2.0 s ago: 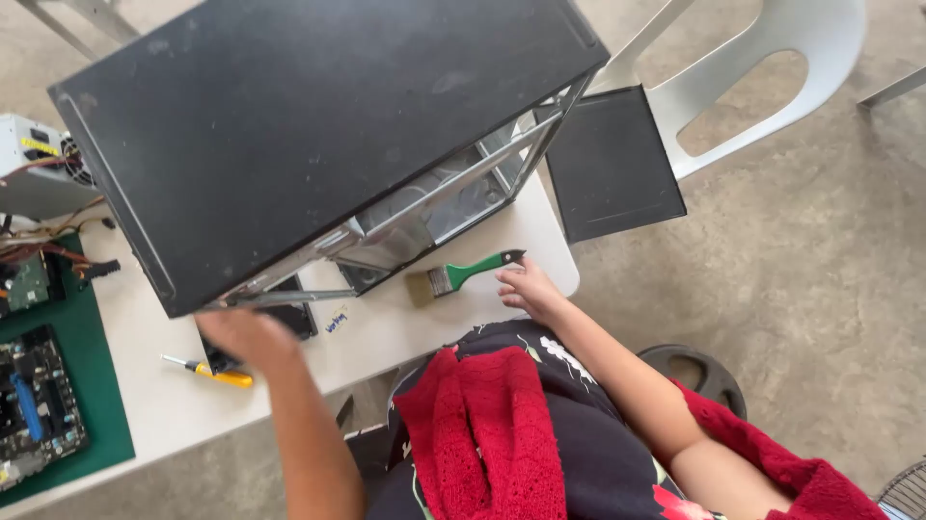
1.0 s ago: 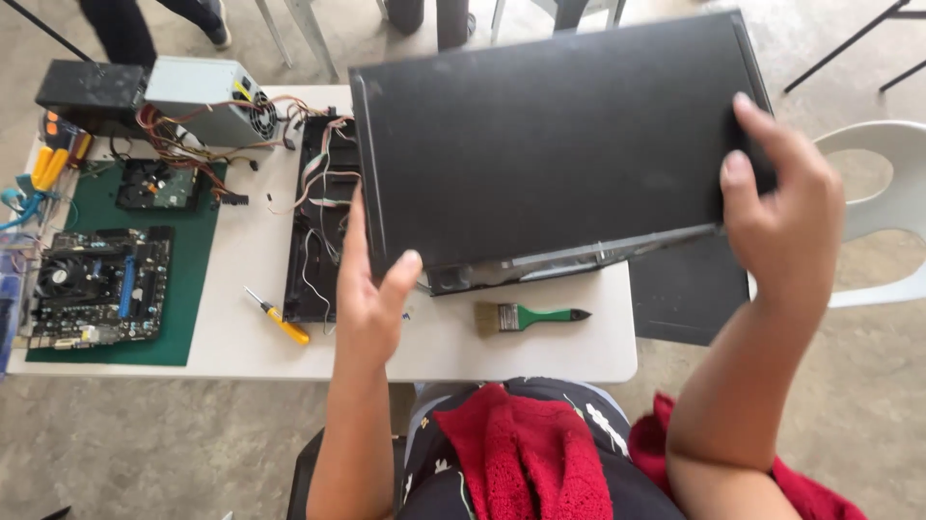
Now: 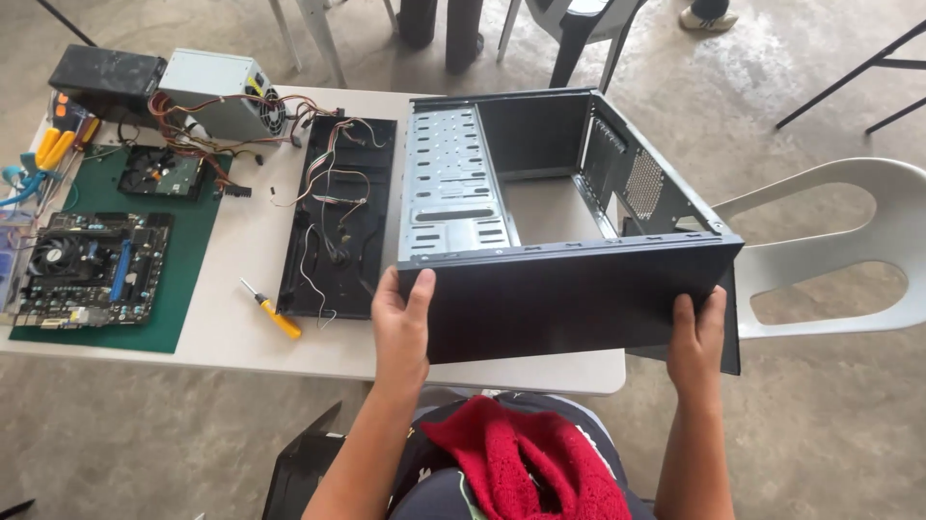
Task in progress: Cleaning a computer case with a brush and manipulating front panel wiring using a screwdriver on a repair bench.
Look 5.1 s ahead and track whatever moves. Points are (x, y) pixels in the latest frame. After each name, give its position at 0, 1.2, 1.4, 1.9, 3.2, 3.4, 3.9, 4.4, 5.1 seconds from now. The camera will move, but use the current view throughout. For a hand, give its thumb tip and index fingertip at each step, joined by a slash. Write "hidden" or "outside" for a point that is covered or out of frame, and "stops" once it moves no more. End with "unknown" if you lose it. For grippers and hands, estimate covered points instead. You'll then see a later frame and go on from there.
black metal computer case: (561, 231) (625, 209) (636, 213) (756, 299) (702, 299) (711, 292) (713, 277) (708, 286) (708, 286)
green-handled paintbrush: (521, 326) (521, 326) (521, 326) (525, 333) (512, 307) (510, 307) (511, 312) (513, 315) (499, 310)
left hand: (428, 260)/(423, 274) (607, 369)/(606, 337) (657, 404)/(660, 356) (548, 365)/(567, 352) (539, 334)/(551, 317) (523, 324)/(539, 320) (538, 331)/(549, 327) (389, 282)/(401, 262) (298, 304)/(303, 286)
right hand: (687, 293)/(690, 285) (583, 235)/(605, 201) (625, 235)/(650, 234) (785, 311)/(786, 333) (701, 311)/(690, 325) (706, 307)/(695, 320) (687, 311)/(710, 304) (481, 340)/(491, 306) (466, 325)/(500, 303)

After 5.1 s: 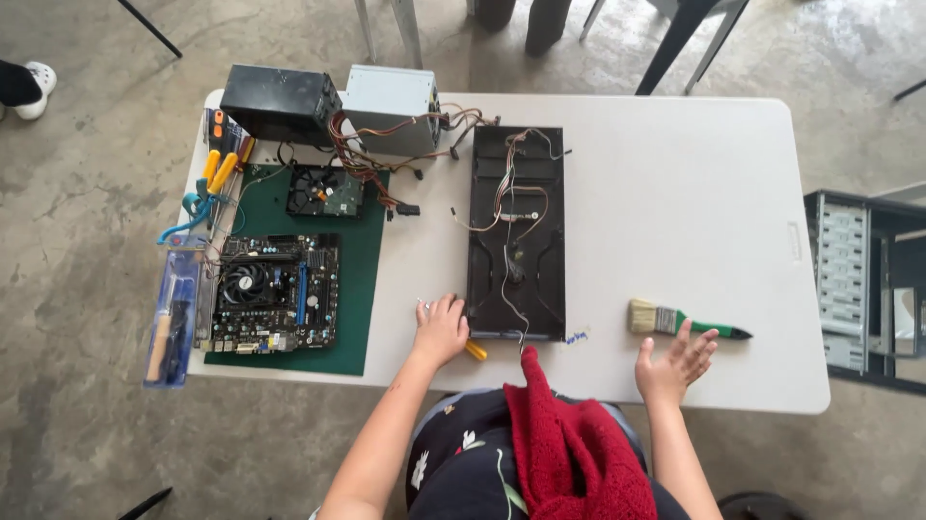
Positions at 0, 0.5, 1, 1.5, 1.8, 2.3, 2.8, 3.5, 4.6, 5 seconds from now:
green-handled paintbrush: (689, 325) (682, 324) (693, 324) (760, 287) (760, 287) (718, 312) (671, 313) stops
black front panel with wires: (517, 233) (517, 233) (546, 244) (546, 251) (566, 260) (536, 264) (539, 266) (543, 261) (545, 297) (544, 295)
yellow-handled screwdriver: (469, 347) (469, 347) (469, 347) (469, 347) (469, 347) (469, 347) (450, 330) (636, 276) (548, 274) (525, 270)
left hand: (467, 318)/(466, 299) (477, 318)/(467, 293) (516, 287)/(529, 279) (498, 278)/(503, 263) (531, 308)/(530, 296) (533, 320)/(527, 313) (438, 345)/(456, 328) (539, 295)/(530, 255) (522, 365)/(527, 334) (522, 364)/(525, 334)
right hand: (647, 339)/(690, 317) (694, 329)/(723, 323) (683, 316)/(705, 328) (676, 360)/(691, 335) (603, 354)/(590, 345) (694, 318)/(728, 307) (663, 325)/(695, 303) (671, 283)/(681, 275) (555, 274)/(559, 261) (517, 277)/(523, 262)

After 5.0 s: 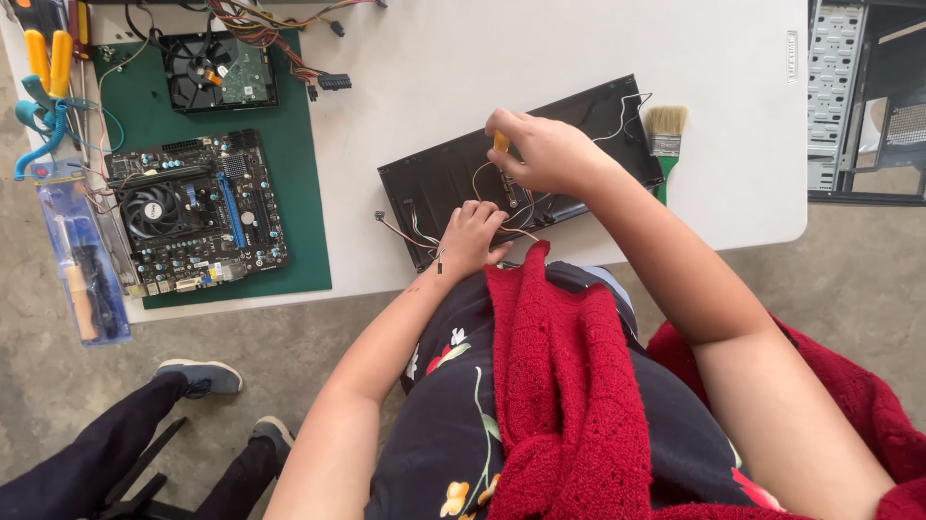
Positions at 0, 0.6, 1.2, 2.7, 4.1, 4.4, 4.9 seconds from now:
left hand: (505, 249)/(504, 217) (513, 251)/(508, 215) (491, 211)/(500, 211) (491, 158)/(492, 161) (502, 153)/(505, 147) (505, 147)/(506, 141) (503, 141)/(509, 140)
right hand: (490, 155)/(495, 134) (531, 146)/(506, 138) (496, 141)/(509, 140) (488, 154)/(503, 141) (526, 144)/(504, 141) (532, 138)/(512, 137) (537, 137)/(517, 136)

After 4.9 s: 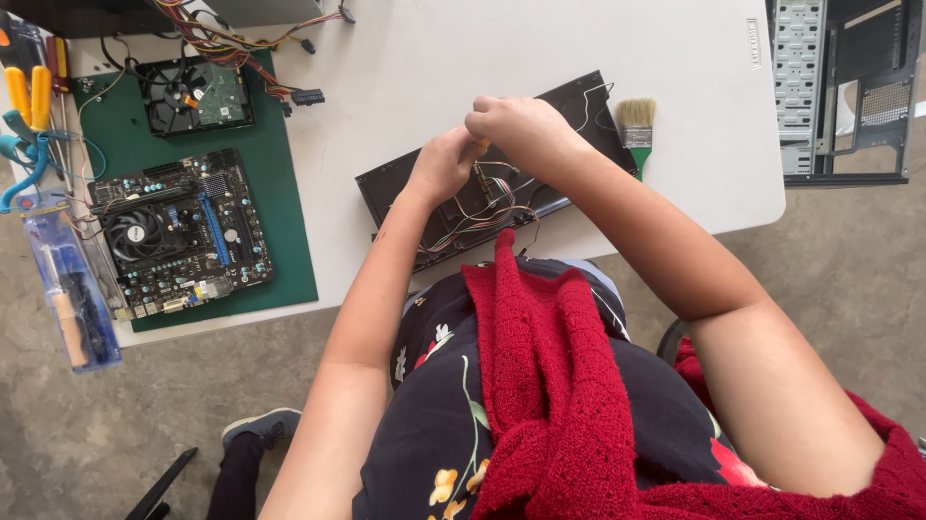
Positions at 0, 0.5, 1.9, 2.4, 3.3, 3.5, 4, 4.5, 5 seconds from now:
left hand: (480, 146)/(485, 144) (480, 148)/(483, 148) (479, 150)/(483, 144) (486, 155)/(480, 155) (482, 176)/(463, 151) (482, 163)/(469, 155) (472, 163)/(479, 131) (477, 154)/(476, 146) (482, 161)/(484, 152)
right hand: (511, 139)/(491, 140) (505, 144)/(496, 145) (505, 146)/(493, 153) (509, 146)/(489, 156) (481, 178)/(462, 157) (489, 157)/(468, 159) (470, 156)/(464, 139) (472, 169)/(484, 143) (467, 171)/(471, 128)

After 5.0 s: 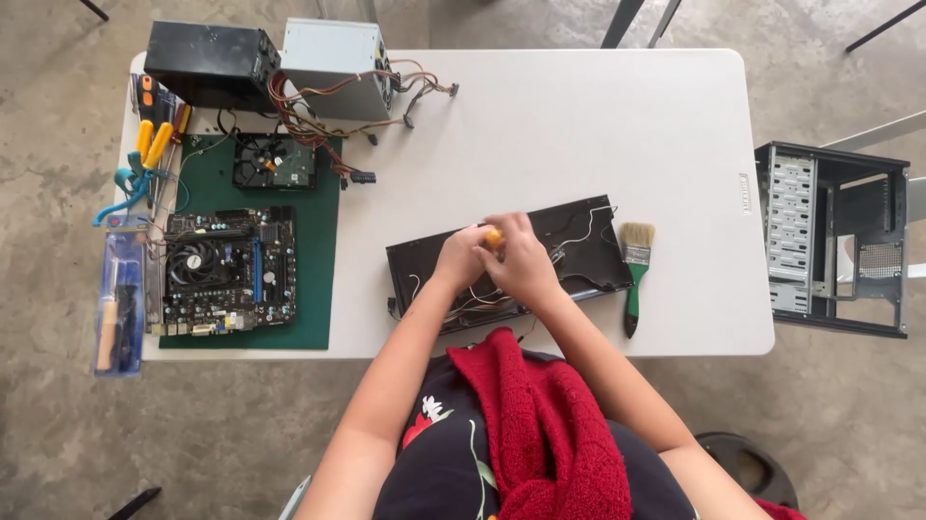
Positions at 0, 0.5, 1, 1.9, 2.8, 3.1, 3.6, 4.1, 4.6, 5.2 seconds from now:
yellow-handled screwdriver: (492, 238) (494, 233) (486, 226) (501, 234) (569, 254) (551, 254) (551, 233) (556, 231) (555, 230) (544, 233)
left hand: (493, 251)/(496, 243) (496, 243)/(492, 234) (488, 247)/(488, 234) (491, 254)/(490, 246) (465, 262)/(463, 254) (429, 229)/(433, 226) (240, 149)/(236, 150) (172, 136)/(171, 134) (184, 137)/(184, 135) (435, 331)/(439, 296)
right hand: (477, 256)/(486, 223) (494, 235)/(483, 222) (476, 233)/(474, 208) (489, 238)/(496, 224) (602, 240)/(598, 245) (578, 239)/(574, 243) (575, 226)/(568, 233) (581, 228)/(575, 231) (579, 227)/(573, 233) (570, 228)/(565, 234)

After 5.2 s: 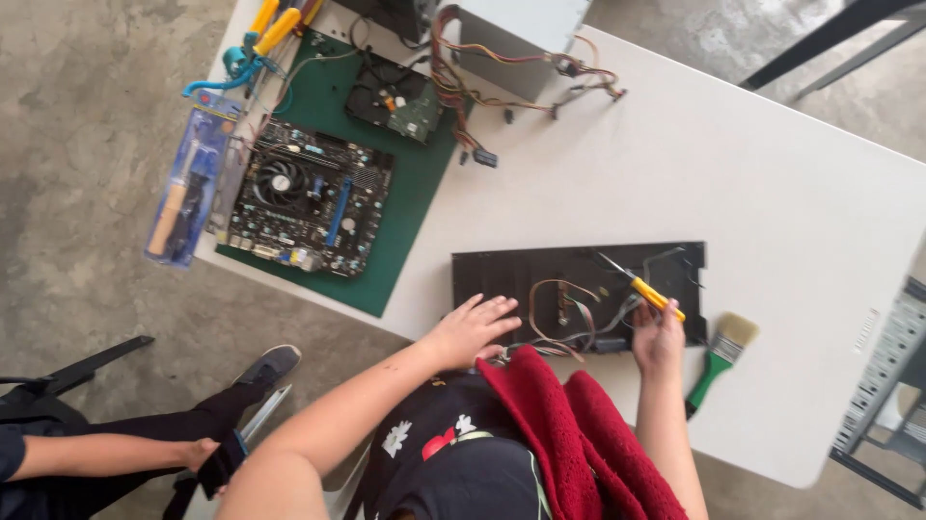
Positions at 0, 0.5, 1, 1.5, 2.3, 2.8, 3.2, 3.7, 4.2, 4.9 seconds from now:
black front panel with wires: (579, 298) (586, 289) (598, 303) (622, 262) (603, 281) (598, 278) (598, 281) (600, 284) (598, 286) (614, 307)
yellow-handled screwdriver: (644, 287) (650, 301) (683, 327) (645, 333) (628, 334) (619, 335) (617, 331) (614, 325) stops
left hand: (503, 350)/(522, 319) (516, 279)/(524, 271) (561, 352)/(569, 340) (563, 293)/(582, 279) (575, 286)/(573, 280) (558, 283)/(560, 270) (558, 293)/(571, 272) (562, 297)/(571, 276) (561, 299)/(570, 281) (590, 334)/(607, 310)
right hand: (676, 297)/(665, 298) (686, 321)/(668, 316) (723, 351)/(709, 345) (642, 336)/(653, 331) (629, 334)/(640, 327) (616, 338)/(629, 328) (614, 334)/(626, 326) (604, 324)/(620, 317) (601, 329)/(605, 321) (598, 324)/(619, 316)

